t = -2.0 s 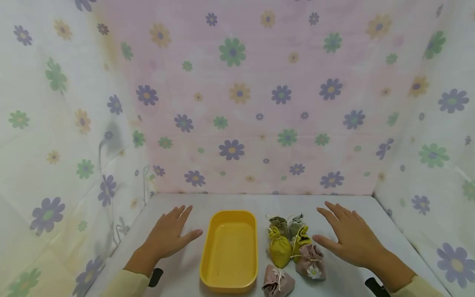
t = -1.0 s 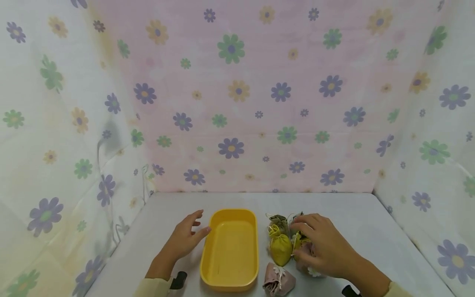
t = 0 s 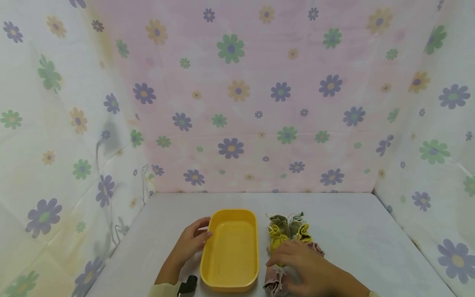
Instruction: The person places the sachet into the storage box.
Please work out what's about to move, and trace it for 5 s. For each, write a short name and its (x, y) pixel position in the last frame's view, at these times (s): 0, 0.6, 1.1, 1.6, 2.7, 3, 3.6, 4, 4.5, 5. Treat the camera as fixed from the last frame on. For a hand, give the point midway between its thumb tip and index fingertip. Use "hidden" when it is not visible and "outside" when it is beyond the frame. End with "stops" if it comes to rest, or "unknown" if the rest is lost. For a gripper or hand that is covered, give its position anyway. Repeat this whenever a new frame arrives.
pink sachet: (277, 280) (276, 282) (278, 279) (279, 280) (273, 258) (268, 252) (256, 240) (247, 237) (238, 232) (230, 231)
right hand: (270, 272) (266, 282) (270, 271) (274, 262) (266, 241) (261, 236) (248, 225) (240, 222) (231, 218) (222, 217)

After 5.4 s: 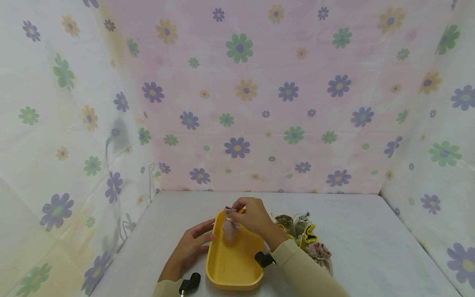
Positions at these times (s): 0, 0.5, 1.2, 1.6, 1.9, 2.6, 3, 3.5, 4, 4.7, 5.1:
right hand: (224, 213) (221, 216) (219, 216) (223, 215) (227, 217) (255, 226) (274, 234) (294, 243) (306, 247) (309, 247) (311, 249)

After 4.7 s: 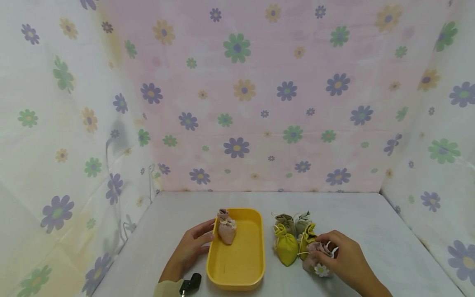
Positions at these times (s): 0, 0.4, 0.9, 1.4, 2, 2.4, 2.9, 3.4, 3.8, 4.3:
pink sachet with white flower: (318, 260) (317, 261) (313, 260) (306, 253) (290, 245) (281, 239) (270, 231) (259, 225) (253, 223) (250, 223)
right hand: (309, 246) (311, 248) (308, 247) (301, 241) (287, 232) (278, 225) (266, 216) (255, 211) (249, 209) (244, 209)

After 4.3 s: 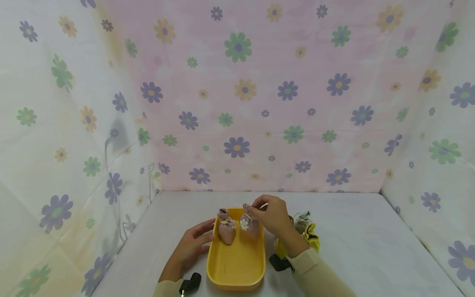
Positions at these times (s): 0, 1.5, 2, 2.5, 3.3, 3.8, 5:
right hand: (244, 209) (240, 211) (246, 212) (258, 215) (274, 220) (276, 229) (275, 234)

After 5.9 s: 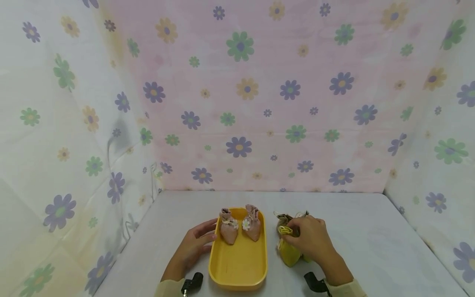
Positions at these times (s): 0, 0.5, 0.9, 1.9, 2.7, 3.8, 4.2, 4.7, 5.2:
yellow sachet: (289, 248) (289, 247) (286, 244) (279, 234) (264, 231) (242, 240) (237, 243) (234, 245) (231, 248)
right hand: (279, 234) (281, 233) (281, 231) (275, 222) (258, 219) (234, 228) (230, 228) (226, 230) (222, 235)

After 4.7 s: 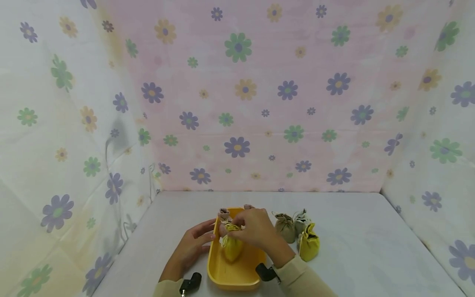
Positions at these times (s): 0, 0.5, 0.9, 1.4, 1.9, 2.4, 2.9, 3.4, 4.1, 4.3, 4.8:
right hand: (224, 230) (221, 235) (219, 235) (216, 234) (219, 234) (228, 231) (243, 232) (262, 229) (286, 225) (292, 224) (302, 225)

